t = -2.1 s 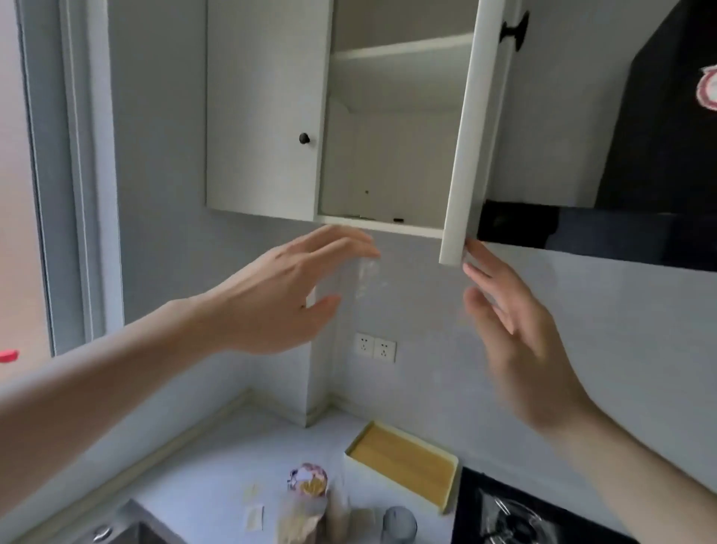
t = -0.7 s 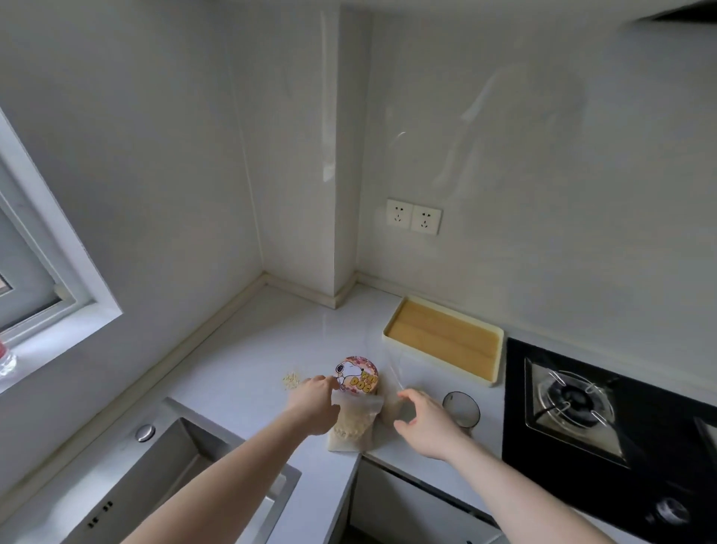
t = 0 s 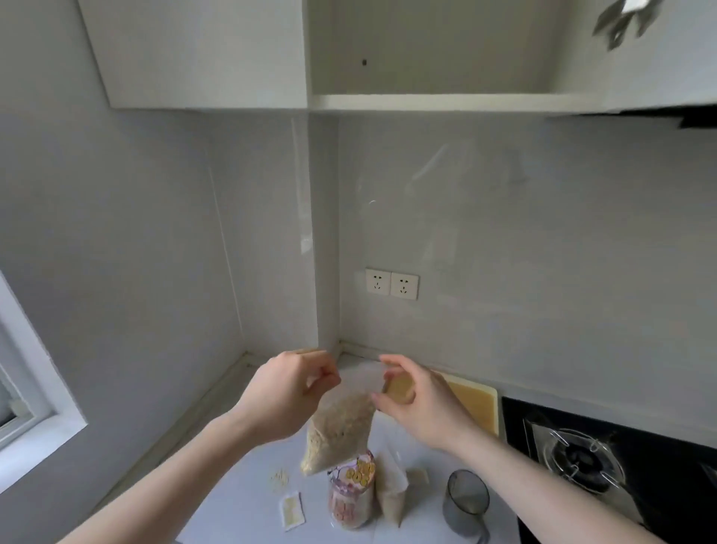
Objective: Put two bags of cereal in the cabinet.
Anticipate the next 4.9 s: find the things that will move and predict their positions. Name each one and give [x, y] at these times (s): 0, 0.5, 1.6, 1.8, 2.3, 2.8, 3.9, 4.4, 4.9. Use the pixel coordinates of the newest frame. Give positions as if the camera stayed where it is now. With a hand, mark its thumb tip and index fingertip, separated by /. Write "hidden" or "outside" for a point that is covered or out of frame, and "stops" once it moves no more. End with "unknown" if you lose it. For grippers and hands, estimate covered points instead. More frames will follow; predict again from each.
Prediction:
clear bag of oat cereal: [338, 424] [334, 186] [492, 3] [518, 44] [538, 51] [548, 55] stops
clear bag of oat cereal: [391, 489] [391, 489] [391, 489] [391, 489] [391, 489] [391, 489] [391, 489] [391, 491] [395, 430]
left hand: [333, 375]/[331, 380] [314, 95]/[311, 106] [330, 24]/outside [320, 31]/outside [321, 34]/outside [322, 36]/outside [358, 318]/[361, 275] [323, 482]/[332, 458] [362, 387]/[370, 347]
right hand: [371, 393]/[378, 359] [380, 112]/[381, 134] outside outside outside outside [390, 370]/[384, 360] [402, 475]/[410, 483] [404, 392]/[416, 407]

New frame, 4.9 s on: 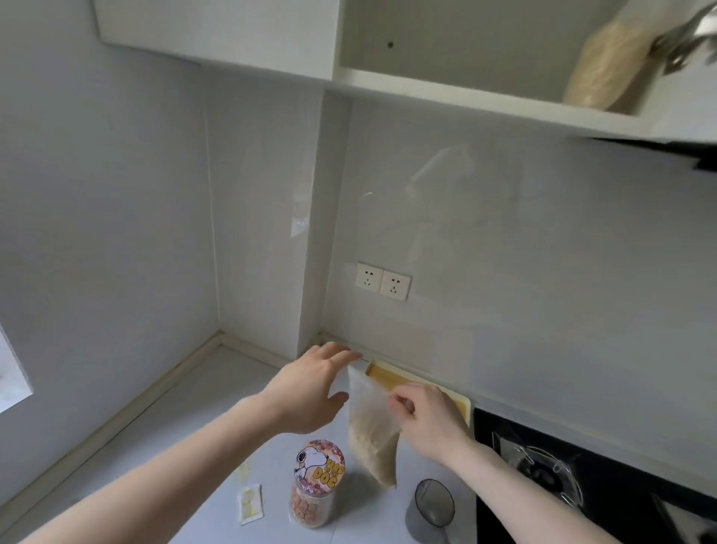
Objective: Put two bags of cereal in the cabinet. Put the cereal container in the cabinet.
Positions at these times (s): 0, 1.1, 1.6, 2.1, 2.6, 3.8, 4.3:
clear bag of oat cereal: [373, 432] [442, 72] outside outside [570, 31] hidden hidden
left hand: [349, 386]/[362, 345] outside [351, 7]/outside [334, 3]/outside [336, 5]/outside [301, 486]/[298, 425] [307, 507]/[302, 463]
right hand: [392, 396]/[402, 413] [492, 3]/[484, 46] outside outside outside [355, 487]/[359, 430] [325, 514]/[336, 465]

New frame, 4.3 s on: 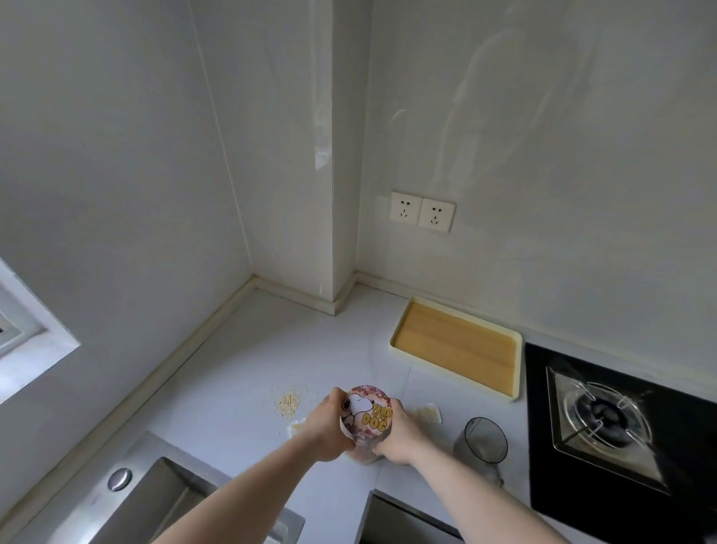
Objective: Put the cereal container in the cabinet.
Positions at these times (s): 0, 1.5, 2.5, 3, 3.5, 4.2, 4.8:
cereal jar with pink cartoon lid: [365, 423] outside outside outside outside outside outside
left hand: [354, 445]/[346, 404] outside outside outside outside outside outside
right hand: [372, 452]/[380, 406] outside outside outside outside outside [565, 0]/outside

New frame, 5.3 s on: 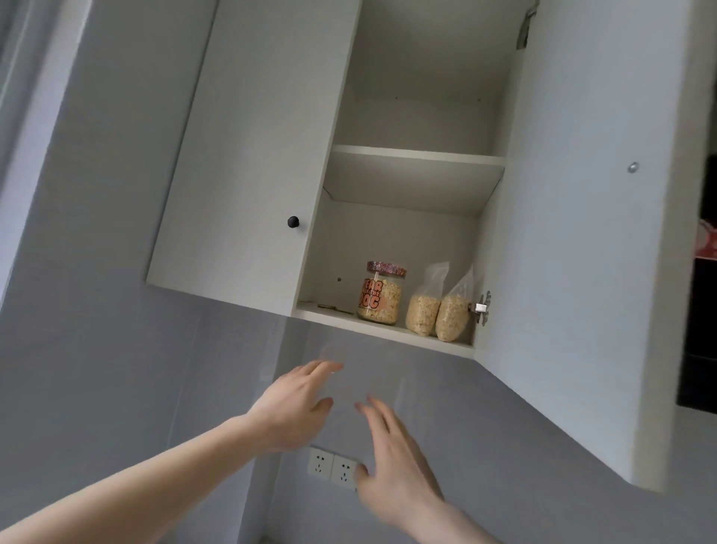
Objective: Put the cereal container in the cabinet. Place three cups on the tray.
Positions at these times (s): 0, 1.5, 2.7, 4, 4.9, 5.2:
white cabinet door with black knob: [599, 213] [473, 165] [415, 186] [412, 216] hidden hidden
left hand: [328, 394]/[342, 358] [439, 302]/[459, 187] [297, 296]/[305, 243] [318, 365]/[340, 307] unknown
right hand: [357, 459]/[355, 399] [593, 420]/[594, 331] [414, 353]/[438, 298] [409, 361]/[430, 307] outside unknown

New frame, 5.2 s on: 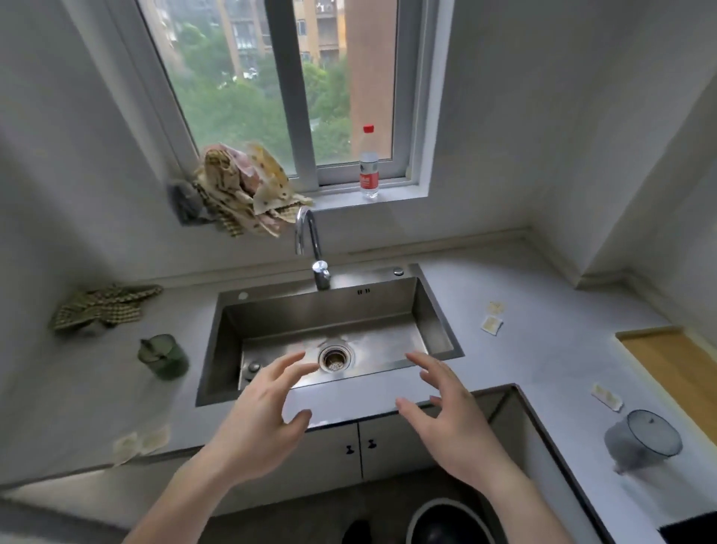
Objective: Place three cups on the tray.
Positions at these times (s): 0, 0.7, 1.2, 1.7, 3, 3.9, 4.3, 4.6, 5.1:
green translucent cup: [164, 357] [164, 357] [164, 357] [171, 349] [338, 359] [576, 384] [606, 400] [628, 402] [625, 401]
left hand: [311, 408]/[321, 363] [178, 377]/[183, 345] [144, 359]/[136, 334] [178, 355]/[162, 331] [342, 376]/[346, 325] [578, 401]/[592, 368] [598, 412]/[622, 386] [619, 412]/[646, 384] [609, 388]/[652, 373]
right hand: [400, 396]/[407, 351] [274, 360]/[280, 326] [229, 345]/[240, 320] [241, 359]/[255, 335] [418, 449]/[437, 420] [597, 471]/[622, 472] [619, 455]/[650, 458] [628, 455]/[659, 452] [663, 479]/[714, 493]

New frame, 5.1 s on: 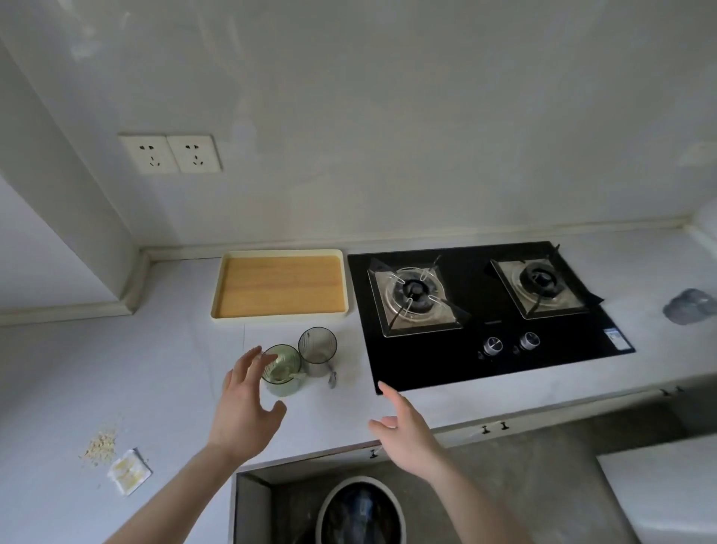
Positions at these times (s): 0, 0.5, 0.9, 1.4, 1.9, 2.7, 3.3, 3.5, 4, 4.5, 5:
blue-grey textured glass: [690, 306] [690, 306] [690, 306] [690, 306] [690, 306] [685, 299] [678, 302] [675, 323] [609, 405] [452, 377] [393, 355]
left hand: [280, 406]/[276, 357] [484, 410]/[496, 378] [686, 467]/[696, 430] [655, 382]/[662, 353] [664, 310]/[675, 286] [655, 291]/[666, 267] [655, 343]/[634, 321] [660, 375]/[639, 350] outside/[590, 533] outside/[453, 514] [366, 464]/[337, 436]
right hand: [371, 417]/[378, 378] [556, 440]/[559, 394] outside outside outside [692, 302]/[690, 280] [690, 308]/[677, 284] [693, 332]/[673, 298] [638, 426]/[600, 380] [468, 393]/[442, 355] [402, 369]/[383, 337]

